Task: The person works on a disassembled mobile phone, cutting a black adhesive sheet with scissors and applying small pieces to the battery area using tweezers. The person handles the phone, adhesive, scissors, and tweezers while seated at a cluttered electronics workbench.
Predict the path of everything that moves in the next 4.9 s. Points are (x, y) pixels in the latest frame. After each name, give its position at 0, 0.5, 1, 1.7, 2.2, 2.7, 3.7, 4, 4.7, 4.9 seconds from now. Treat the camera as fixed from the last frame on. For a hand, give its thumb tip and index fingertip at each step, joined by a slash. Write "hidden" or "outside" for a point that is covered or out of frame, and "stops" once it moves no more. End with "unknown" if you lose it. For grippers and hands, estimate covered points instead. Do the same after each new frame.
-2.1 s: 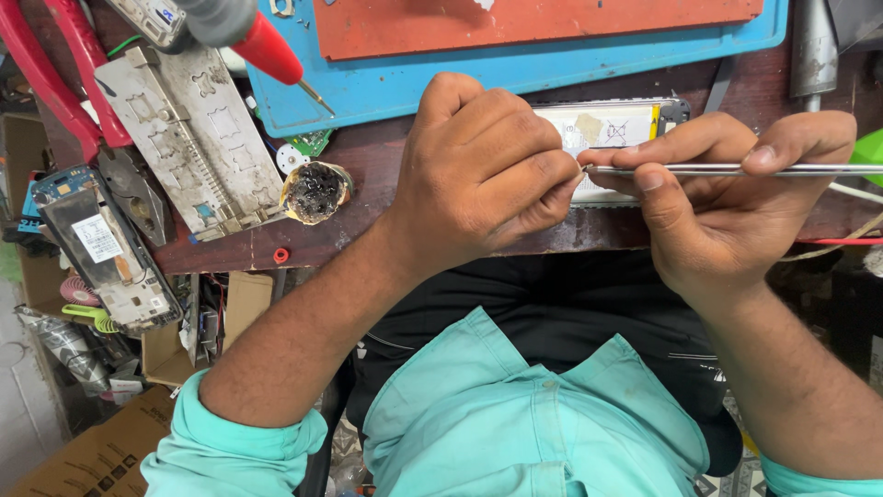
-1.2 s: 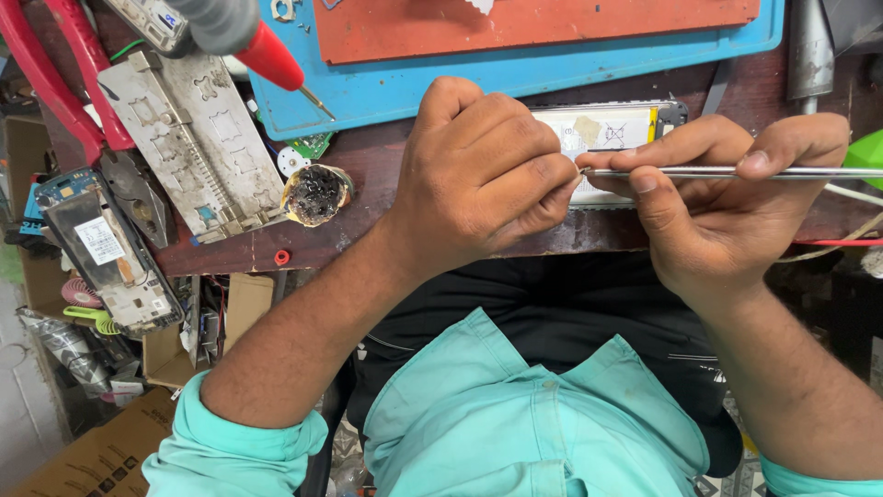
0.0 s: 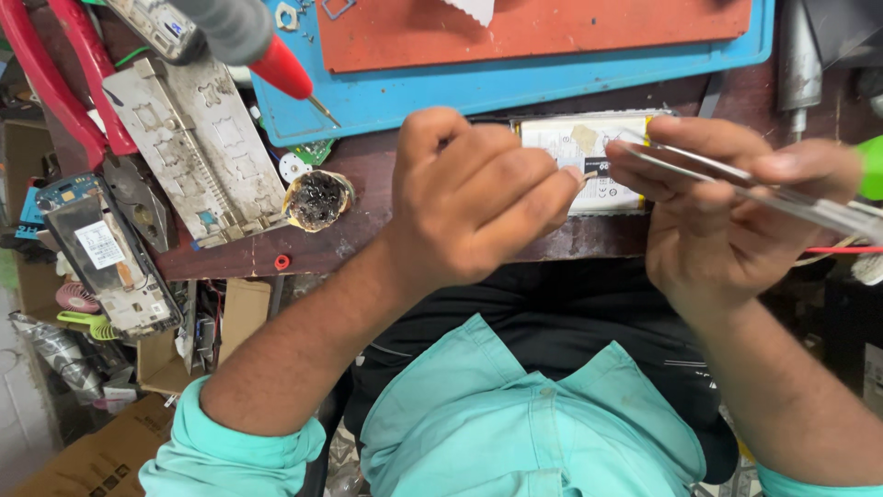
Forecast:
steel angled tweezers: (767, 192) (720, 216) (710, 213) (737, 315) (760, 353) (754, 346) (710, 233) (710, 234) (699, 227) (693, 231)
tiny silver metal component: (589, 175) (609, 213) (606, 205) (638, 356) hidden hidden (604, 193) (603, 197) (596, 192) (591, 196)
left hand: (555, 180)/(565, 176) (548, 223)/(581, 214) (572, 213)/(585, 198) (577, 291)/(550, 258) (581, 284)/(557, 246) (583, 280)/(557, 241) (591, 214)/(589, 196) (584, 202)/(597, 172) (570, 204)/(590, 184) (574, 207)/(593, 190)
right hand: (708, 196)/(749, 147) (624, 216)/(704, 224) (627, 211)/(696, 216) (660, 352)/(717, 304) (818, 407)/(820, 390) (778, 392)/(787, 356) (618, 207)/(705, 208) (618, 210)/(712, 211) (607, 205)/(688, 204) (600, 207)/(678, 209)

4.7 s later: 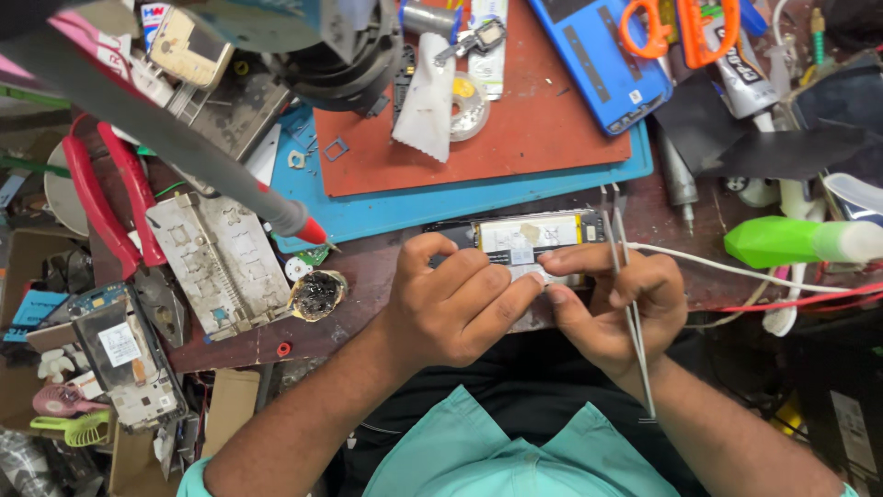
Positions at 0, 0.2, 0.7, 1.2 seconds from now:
steel angled tweezers: (629, 302) (625, 306) (631, 304) (667, 301)
left hand: (522, 291)/(535, 275) (525, 293)/(538, 279) (521, 295)/(536, 281) (526, 268)/(523, 268)
right hand: (557, 287)/(617, 284) (552, 289)/(610, 288) (571, 291)/(617, 289) (638, 285)/(662, 249)

